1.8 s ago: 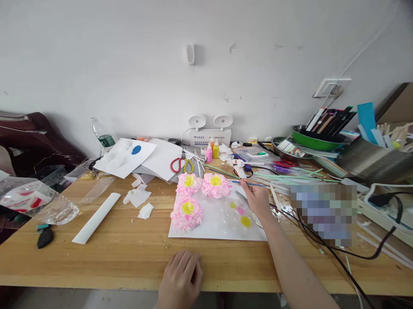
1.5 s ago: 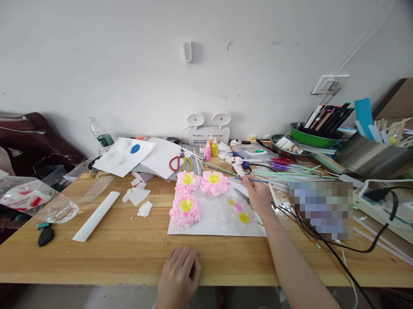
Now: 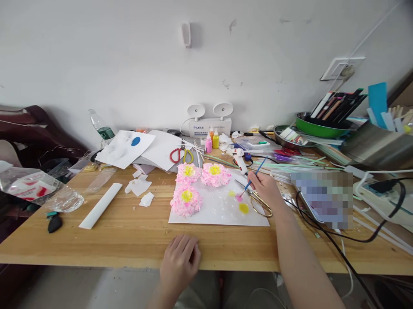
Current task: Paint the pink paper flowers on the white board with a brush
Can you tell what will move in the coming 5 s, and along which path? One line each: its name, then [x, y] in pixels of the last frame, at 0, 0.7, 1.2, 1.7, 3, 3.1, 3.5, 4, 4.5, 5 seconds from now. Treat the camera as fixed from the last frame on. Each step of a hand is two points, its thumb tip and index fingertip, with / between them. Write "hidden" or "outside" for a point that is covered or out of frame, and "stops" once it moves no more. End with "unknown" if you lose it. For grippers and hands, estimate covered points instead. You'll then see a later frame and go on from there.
thin blue paintbrush: [254, 177] [250, 175] [237, 182] [237, 183] [236, 184] [238, 182] [241, 182] [233, 188] [234, 185] [221, 194]
right hand: [249, 172]/[251, 185] [244, 173]/[244, 175] [228, 181]/[227, 183] [229, 181]/[228, 183] [228, 182]/[227, 186] [231, 181]/[230, 184] [232, 182]/[230, 185] [229, 186]/[227, 188] [225, 186]/[222, 187] [215, 190]/[212, 192]

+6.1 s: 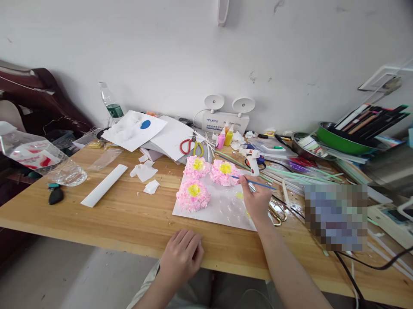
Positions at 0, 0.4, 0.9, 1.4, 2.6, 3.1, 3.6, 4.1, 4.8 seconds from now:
thin blue paintbrush: [252, 182] [255, 181] [263, 179] [251, 180] [263, 178] [263, 180] [269, 178] [268, 177] [262, 179]
right hand: [240, 178]/[238, 181] [246, 178]/[244, 180] [251, 175]/[246, 179] [245, 176]/[241, 177] [255, 174]/[250, 178] [256, 176]/[252, 181] [259, 175]/[255, 178] [258, 174]/[253, 177] [253, 175]/[248, 177]

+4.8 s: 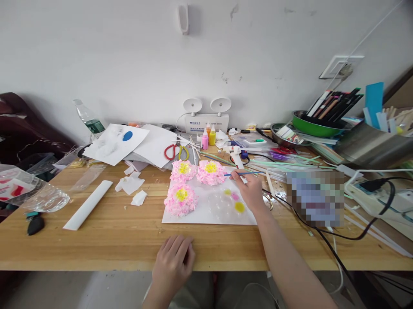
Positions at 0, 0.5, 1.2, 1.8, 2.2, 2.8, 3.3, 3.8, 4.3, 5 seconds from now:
thin blue paintbrush: [243, 174] [245, 172] [243, 173] [252, 170] [249, 171] [254, 173] [248, 175] [244, 177] [243, 177] [248, 169]
right hand: [234, 172]/[231, 175] [236, 171]/[233, 174] [233, 172]/[231, 175] [242, 167]/[239, 170] [241, 167]/[237, 171] [254, 166]/[250, 175] [244, 171]/[244, 182] [240, 173]/[245, 184] [238, 175]/[244, 186] [241, 167]/[236, 170]

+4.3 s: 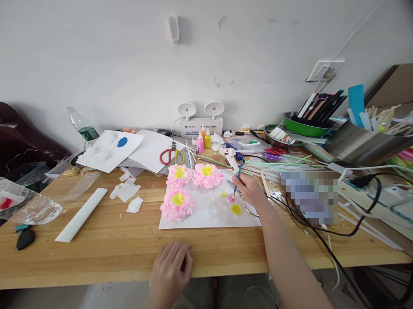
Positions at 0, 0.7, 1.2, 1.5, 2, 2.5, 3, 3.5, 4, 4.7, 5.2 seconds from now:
thin blue paintbrush: [238, 179] [243, 171] [242, 171] [242, 171] [241, 170] [246, 169] [244, 170] [243, 170] [243, 170] [248, 176] [272, 216]
right hand: [233, 177]/[239, 188] [236, 170]/[232, 173] [235, 169]/[230, 171] [234, 169]/[229, 170] [233, 169]/[228, 170] [237, 168]/[232, 172] [237, 169]/[232, 171] [237, 167]/[233, 173] [237, 168]/[232, 174] [241, 174]/[238, 179] [261, 211]/[256, 209]

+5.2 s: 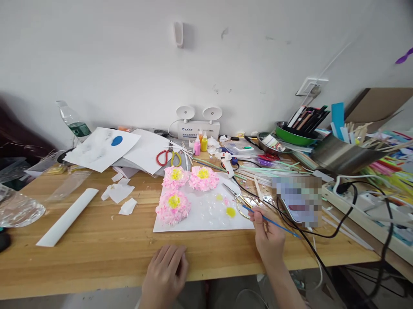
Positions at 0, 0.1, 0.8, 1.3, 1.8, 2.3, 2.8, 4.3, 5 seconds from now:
thin blue paintbrush: [266, 219] [264, 221] [254, 215] [257, 214] [265, 210] [214, 165] stops
right hand: [256, 214]/[251, 212] [253, 215]/[248, 213] [246, 212]/[241, 211] [248, 210]/[244, 212] [256, 204]/[249, 204] [209, 163]/[206, 165] [208, 166]/[205, 167] stops

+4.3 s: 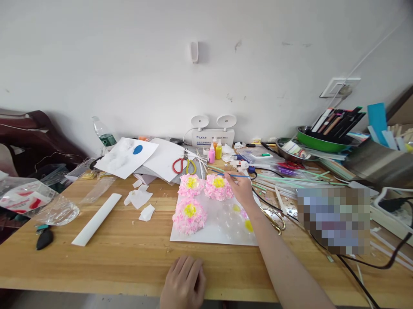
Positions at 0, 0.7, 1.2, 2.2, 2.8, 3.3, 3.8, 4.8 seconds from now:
thin blue paintbrush: [232, 175] [231, 175] [231, 175] [234, 170] [234, 174] [234, 174] [234, 175] [251, 172]
right hand: [227, 174]/[223, 176] [225, 173]/[221, 178] [225, 173]/[221, 176] [228, 169]/[226, 177] [229, 171]/[227, 180] [230, 171]/[227, 181] [229, 173]/[226, 181] [244, 171]/[238, 175]

